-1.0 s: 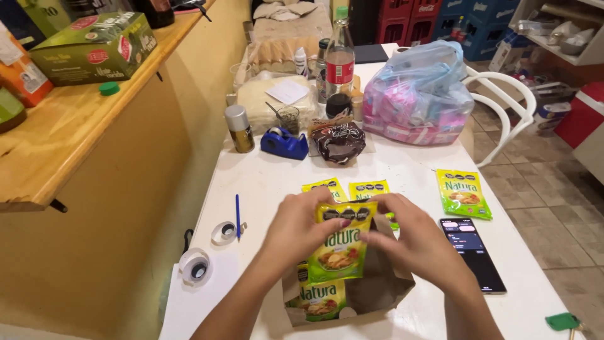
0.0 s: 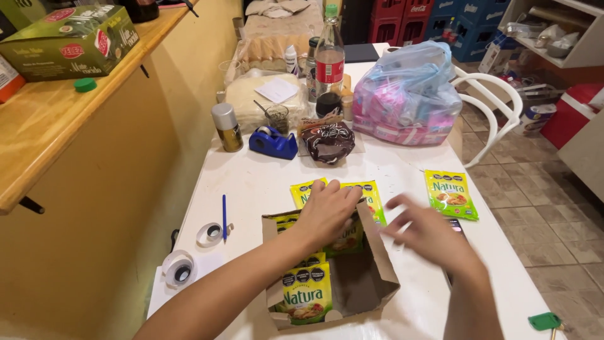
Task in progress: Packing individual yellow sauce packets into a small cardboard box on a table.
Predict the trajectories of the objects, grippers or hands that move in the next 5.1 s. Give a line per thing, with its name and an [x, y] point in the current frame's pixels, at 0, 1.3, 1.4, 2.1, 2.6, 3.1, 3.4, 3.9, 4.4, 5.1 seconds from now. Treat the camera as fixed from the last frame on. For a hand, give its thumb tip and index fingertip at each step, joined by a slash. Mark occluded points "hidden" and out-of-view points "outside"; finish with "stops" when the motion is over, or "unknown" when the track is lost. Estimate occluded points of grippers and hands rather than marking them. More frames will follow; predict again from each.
yellow Natura sauce packet: [450, 195] [461, 179] [445, 165] [351, 259] [348, 253] [347, 242] [345, 236] [345, 236] [345, 236] hidden
yellow Natura sauce packet: [305, 194] [305, 194] [305, 194] [305, 194] [305, 194] [305, 194] [313, 193] [322, 192] [318, 173] [356, 252]
left hand: [337, 214]/[350, 201] [360, 207]/[361, 176] [371, 191]/[363, 154] [361, 229]/[347, 230] [345, 239]/[352, 216] [359, 212]/[364, 210] [352, 195]/[348, 181] [319, 210]/[307, 181] [310, 167]/[301, 166] [344, 234]/[340, 236]
right hand: [381, 229]/[391, 214] [480, 181]/[475, 189] [468, 178]/[466, 184] [374, 226]/[378, 225] [377, 228]/[389, 228] [375, 231]/[391, 233] [373, 239]/[390, 229] [363, 266]/[372, 228] [385, 249]/[385, 236] [390, 247]/[393, 249]

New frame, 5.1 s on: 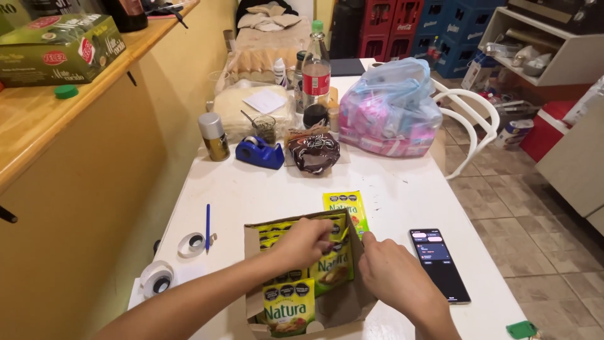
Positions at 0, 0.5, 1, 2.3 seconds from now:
yellow Natura sauce packet: [346, 208] [346, 208] [349, 210] [334, 237]
left hand: [324, 243]/[320, 246] [317, 248]/[324, 240] [336, 200]/[327, 197] [333, 221]/[322, 213]
right hand: [368, 255]/[371, 258] [368, 255]/[372, 257] [355, 209]/[369, 216] [365, 233]/[370, 232]

